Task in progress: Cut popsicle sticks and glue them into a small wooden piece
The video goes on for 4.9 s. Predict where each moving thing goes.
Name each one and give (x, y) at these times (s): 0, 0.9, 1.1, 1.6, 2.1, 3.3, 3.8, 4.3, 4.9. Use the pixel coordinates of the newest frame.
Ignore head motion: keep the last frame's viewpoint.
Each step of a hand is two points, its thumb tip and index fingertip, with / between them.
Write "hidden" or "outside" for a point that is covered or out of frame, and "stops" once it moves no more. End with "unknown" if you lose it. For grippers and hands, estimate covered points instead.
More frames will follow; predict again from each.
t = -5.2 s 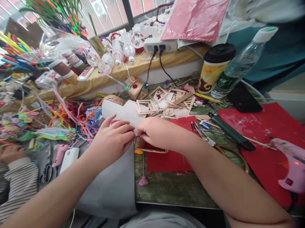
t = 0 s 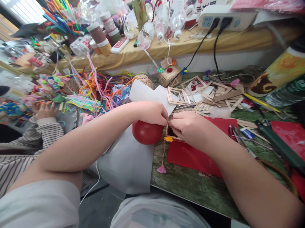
red balloon on a stick: (147, 131) (149, 122) (152, 118) (157, 106) (165, 110) (163, 101) (166, 101) (164, 103) (167, 101)
left hand: (164, 123)/(165, 127) (132, 113)/(137, 110) (148, 131)/(142, 107) (154, 139)/(144, 97) (162, 131)/(156, 107) (165, 123)/(169, 115) (168, 121)/(175, 115) (167, 123)/(173, 116) (168, 120)/(172, 114)
right hand: (172, 126)/(175, 133) (173, 125)/(174, 129) (173, 126)/(172, 129) (180, 149)/(171, 122) (190, 140)/(169, 127) (186, 137)/(172, 124) stops

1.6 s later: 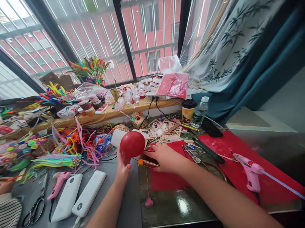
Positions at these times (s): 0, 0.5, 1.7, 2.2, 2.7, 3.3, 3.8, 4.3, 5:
red balloon on a stick: (132, 144) (138, 146) (137, 141) (139, 140) (138, 142) (139, 140) (138, 140) (136, 142) (136, 142)
left hand: (133, 164)/(125, 141) (139, 159)/(133, 146) (141, 155)/(144, 149) (143, 153)/(146, 148) (143, 154)/(146, 149) (143, 153)/(145, 148) (143, 152)/(146, 146) (143, 153)/(146, 147) (144, 154)/(145, 149)
right hand: (155, 171)/(144, 153) (159, 162)/(144, 157) (156, 161)/(145, 154) (156, 161)/(145, 154) (156, 161)/(145, 154) (156, 162)/(145, 154) (155, 164)/(144, 154) (156, 162)/(144, 153) (174, 162)/(171, 161)

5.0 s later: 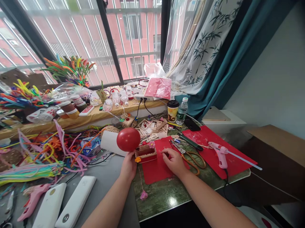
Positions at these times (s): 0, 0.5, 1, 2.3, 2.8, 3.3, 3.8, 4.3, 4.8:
small cardboard and popsicle-stick box with flowers: (146, 153) (146, 153) (146, 153) (145, 152) (145, 153) (145, 153) (145, 153) (148, 149) (152, 147)
red balloon on a stick: (128, 139) (129, 138) (129, 139) (127, 136) (127, 137) (126, 138) (125, 140) (126, 141) (137, 127)
right hand: (164, 154)/(161, 153) (163, 148)/(161, 145) (151, 140)/(151, 143) (150, 156)/(153, 142) (149, 156)/(152, 143) (149, 157)/(151, 143) (149, 158)/(152, 144) (153, 154)/(157, 142) (155, 149)/(160, 141)

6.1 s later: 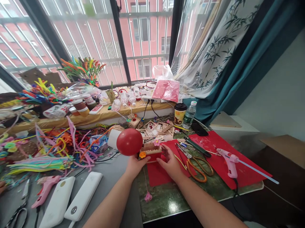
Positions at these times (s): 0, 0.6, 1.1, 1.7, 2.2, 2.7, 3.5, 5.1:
small cardboard and popsicle-stick box with flowers: (151, 153) (114, 161) (110, 155) stops
red balloon on a stick: (130, 142) (84, 168) (80, 160) (81, 155) stops
pink flower on a thin stick: (148, 196) (148, 196) (148, 196) (148, 196) (148, 196) (142, 196) hidden (135, 156)
left hand: (149, 157)/(144, 147) (117, 166)/(108, 159) (113, 157)/(105, 153) (109, 158)/(96, 158) (134, 172)/(133, 170) (141, 152)/(144, 151) (153, 168)/(158, 168) unknown
right hand: (158, 158)/(162, 146) (159, 162)/(157, 157) (158, 166)/(155, 162) (157, 168)/(154, 164) (151, 189)/(146, 183) (149, 197)/(143, 192) (159, 136)/(158, 137) (154, 131)/(155, 131)

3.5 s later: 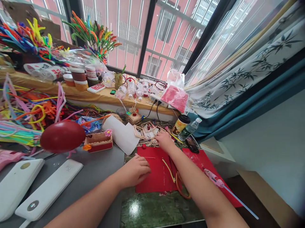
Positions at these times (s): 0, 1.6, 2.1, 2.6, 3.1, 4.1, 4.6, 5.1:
orange-handled scissors: (178, 174) (178, 174) (178, 174) (178, 174) (178, 174) (194, 194) (173, 176) hidden
wooden popsicle stick: hidden (155, 136) (146, 156) (144, 157) (138, 149) (144, 155) stops
wooden popsicle stick: hidden (155, 136) (146, 156) (146, 156) (142, 155) (149, 153) stops
pair of wooden popsicle sticks: hidden (158, 137) (150, 153) (157, 156) (161, 157) stops
right hand: (157, 140)/(155, 140) (155, 133)/(155, 133) (148, 152)/(148, 151) (155, 153)/(154, 149) (141, 184)/(139, 167) (196, 202)/(197, 199) (171, 189)/(165, 181) unknown

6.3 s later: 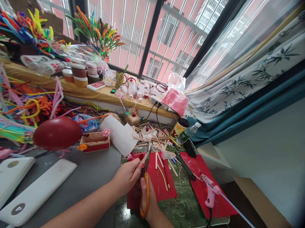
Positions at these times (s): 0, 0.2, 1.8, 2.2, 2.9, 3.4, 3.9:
right hand: (142, 177)/(138, 167) (142, 177)/(135, 173) (141, 187)/(137, 178) (140, 188)/(135, 183) (141, 181)/(138, 183) (139, 180)/(138, 178) (141, 177)/(140, 182)

